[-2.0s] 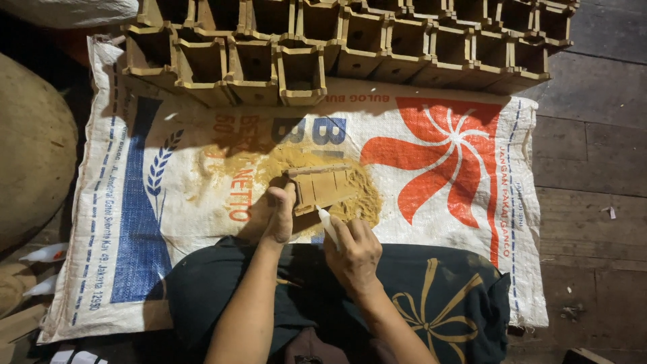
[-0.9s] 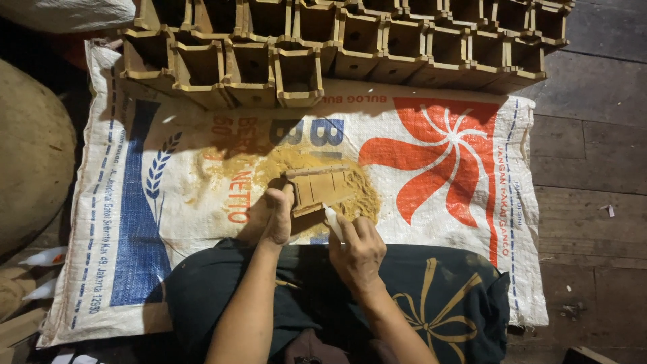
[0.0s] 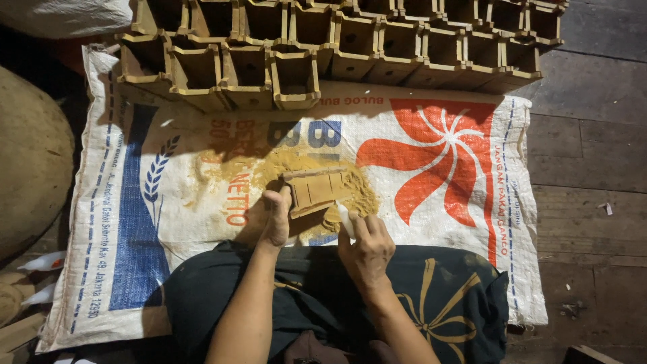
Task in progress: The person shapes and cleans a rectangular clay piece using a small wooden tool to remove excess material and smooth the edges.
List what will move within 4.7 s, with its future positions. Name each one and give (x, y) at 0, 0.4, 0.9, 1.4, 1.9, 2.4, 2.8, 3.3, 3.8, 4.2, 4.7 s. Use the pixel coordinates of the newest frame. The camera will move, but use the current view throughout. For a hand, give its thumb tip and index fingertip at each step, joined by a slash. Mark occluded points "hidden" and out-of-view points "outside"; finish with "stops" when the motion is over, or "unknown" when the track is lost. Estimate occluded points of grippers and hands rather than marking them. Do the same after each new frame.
small open-ended wooden box: (316, 190) (316, 191) (316, 191) (299, 183) (241, 165) (305, 200) (330, 202) (327, 213) (280, 191) (286, 193) (294, 196)
small white glue bottle: (346, 219) (351, 218) (358, 217) (397, 211) (411, 210) stops
left hand: (275, 184)/(297, 174) (274, 188)/(305, 165) (282, 182)/(304, 169) (295, 189)/(297, 185) (254, 179)/(244, 177) (274, 181)/(288, 187) (248, 189)/(307, 211) (316, 223)/(312, 196) (281, 205)/(263, 188) (273, 203)/(265, 188) (305, 218)/(315, 207)
right hand: (348, 221)/(350, 218) (352, 222)/(354, 216) (357, 219)/(362, 214) (385, 208)/(400, 202) (411, 214)/(421, 207) (359, 212)/(368, 197) (344, 220)/(354, 222) (370, 200)/(358, 222) (335, 226)/(339, 218) (340, 224)/(343, 225) (331, 214)/(333, 210)

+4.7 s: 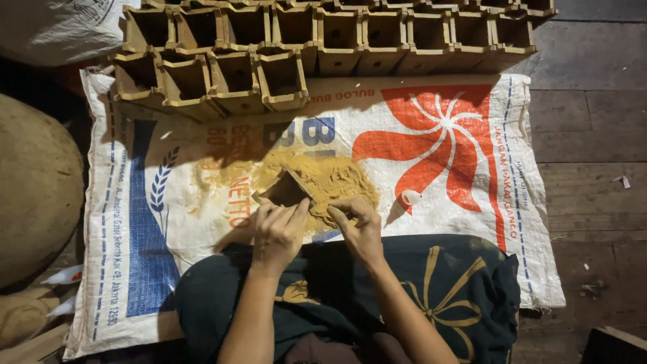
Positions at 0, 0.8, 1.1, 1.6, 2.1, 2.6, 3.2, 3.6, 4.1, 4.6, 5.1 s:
small open-ended wooden box: (287, 194) (302, 205) (301, 213) (309, 218) (310, 220) (309, 218) (314, 210) (309, 208) (313, 210) (311, 203) (306, 194)
left hand: (300, 215)/(308, 203) (322, 223)/(322, 206) (296, 215)/(296, 175) (305, 244)/(300, 177) (305, 247)/(301, 178) (305, 247)/(296, 180) (315, 231)/(298, 184) (324, 234)/(303, 185) (319, 233)/(304, 185) (314, 228)/(291, 177) (314, 222)/(282, 171)
right hand: (323, 209)/(325, 205) (319, 208)/(322, 199) (326, 212)/(326, 202) (341, 204)/(334, 194) (333, 206)/(335, 193) (345, 209)/(346, 197) (330, 198)/(331, 197) (309, 200)/(308, 197) (305, 191)/(310, 181) (348, 206)/(351, 200) (340, 202)/(335, 208)

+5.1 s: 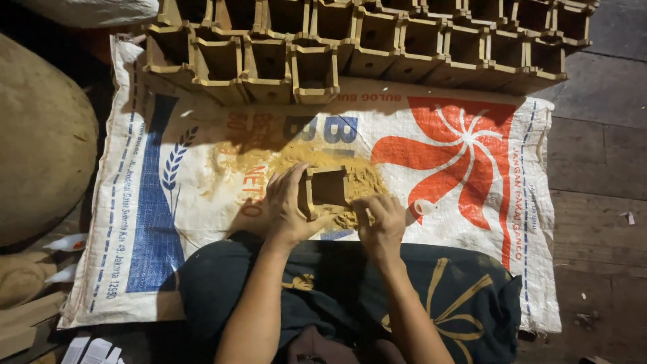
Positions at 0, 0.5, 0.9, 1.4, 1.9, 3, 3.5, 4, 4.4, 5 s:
left hand: (330, 219)/(306, 164) (327, 214)/(310, 167) (323, 217)/(309, 164) (318, 211)/(308, 164) (322, 219)/(303, 162) stops
right hand: (357, 202)/(352, 208) (322, 213)/(320, 215) (331, 226)/(319, 219) (329, 224)/(311, 212) (351, 218)/(336, 217) (359, 213)/(350, 211) (362, 213)/(363, 215) (349, 206)/(351, 208) (353, 228)/(344, 213) (392, 220)/(405, 216)

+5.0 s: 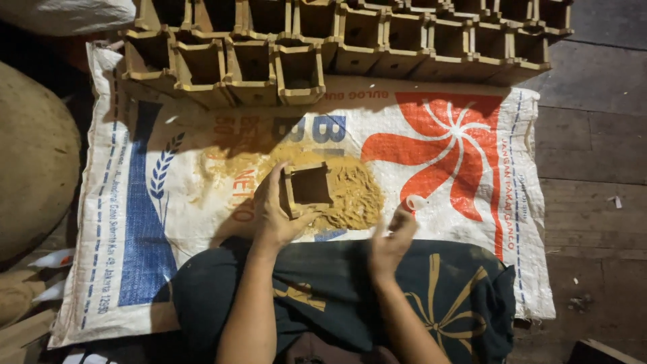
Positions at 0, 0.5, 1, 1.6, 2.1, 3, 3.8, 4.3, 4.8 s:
small white glue bottle: (414, 203) (397, 208) (347, 218) (361, 219) (355, 221) (352, 221) (358, 195) (350, 189) (350, 189)
right hand: (384, 216)/(397, 212) (389, 204)/(397, 200) (342, 229)/(335, 225) (356, 226)/(364, 210) (358, 229)/(361, 218) (357, 229)/(357, 222) (362, 200)/(364, 191) (356, 196)/(355, 188) (354, 195)/(355, 188)

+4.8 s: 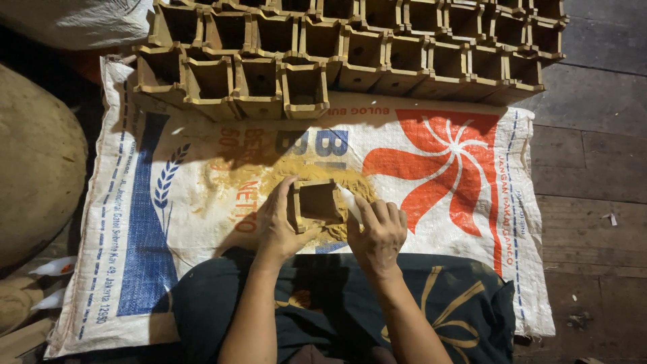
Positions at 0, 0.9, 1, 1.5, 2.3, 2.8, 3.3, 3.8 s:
small white glue bottle: (351, 201) (331, 207) (327, 207) (319, 206) (329, 242) (320, 242) stops
left hand: (316, 231)/(294, 178) (321, 228)/(302, 177) (320, 226)/(304, 175) (325, 230)/(304, 178) (304, 218)/(299, 177) (293, 213)/(297, 178) (317, 222)/(296, 177) (314, 219)/(296, 177)
right hand: (355, 207)/(356, 201) (336, 215)/(337, 204) (332, 213)/(332, 203) (323, 210)/(324, 203) (334, 248)/(337, 236) (326, 244)/(326, 237) (330, 244)/(336, 236) (328, 243)/(331, 234)

